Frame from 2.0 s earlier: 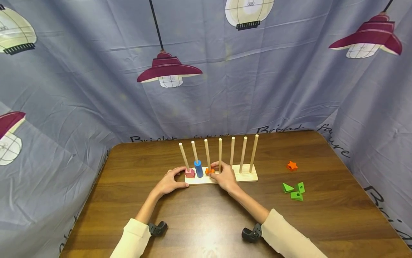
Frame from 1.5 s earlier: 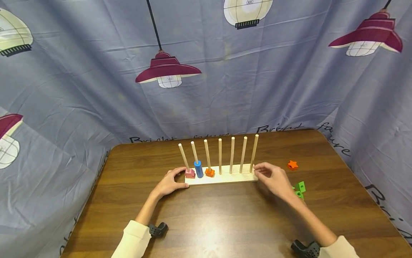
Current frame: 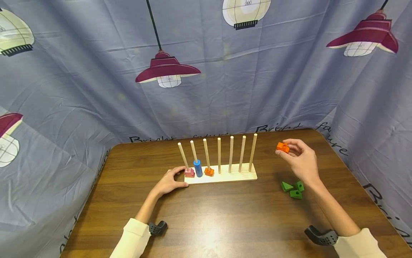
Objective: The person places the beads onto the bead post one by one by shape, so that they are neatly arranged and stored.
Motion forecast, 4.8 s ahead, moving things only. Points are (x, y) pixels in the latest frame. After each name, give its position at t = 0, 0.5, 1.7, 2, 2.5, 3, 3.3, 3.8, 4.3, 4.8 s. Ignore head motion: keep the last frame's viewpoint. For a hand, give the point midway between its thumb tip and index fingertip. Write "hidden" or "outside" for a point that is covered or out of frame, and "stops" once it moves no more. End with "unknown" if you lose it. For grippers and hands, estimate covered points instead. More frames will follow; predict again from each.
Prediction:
orange star bead: (283, 148) (232, 135) (209, 166) stops
green triangle bead: (300, 186) (300, 186) (300, 186) (300, 186) (302, 185) (305, 185) (308, 186) (285, 166) (240, 142) (220, 136)
right hand: (285, 148) (232, 135) (212, 167) (222, 173) (288, 178) (306, 183) (309, 183) (287, 163) (243, 141) (224, 137)

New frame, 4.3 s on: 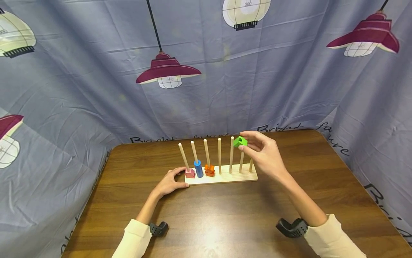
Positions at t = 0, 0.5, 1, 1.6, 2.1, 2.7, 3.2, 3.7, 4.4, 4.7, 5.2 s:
green triangle bead: (240, 142) (220, 137) (219, 150) (219, 171) stops
green triangle bead: (287, 187) (287, 187) (287, 187) (287, 187) (287, 186) (287, 185) (267, 172) (247, 171) (230, 146) (224, 135) (221, 138)
right hand: (244, 142) (224, 137) (224, 150) (225, 171) (261, 176) (290, 186) (272, 173) (249, 172) (233, 147) (227, 136) (223, 139)

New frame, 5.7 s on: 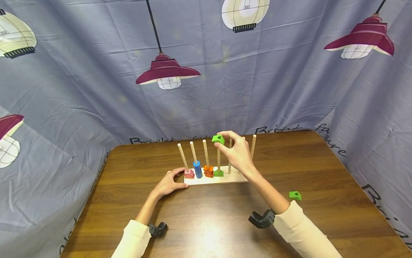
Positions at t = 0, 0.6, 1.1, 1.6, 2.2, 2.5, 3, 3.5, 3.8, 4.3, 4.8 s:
green triangle bead: (218, 139) (219, 163) (219, 170) stops
green triangle bead: (295, 196) (295, 196) (295, 196) (295, 196) (295, 194) (295, 194) (278, 172) (239, 142) (223, 136) (218, 142) (219, 163)
right hand: (221, 140) (223, 163) (224, 171) (255, 176) (297, 193) (299, 195) (283, 173) (243, 142) (227, 136) (222, 141) (224, 162)

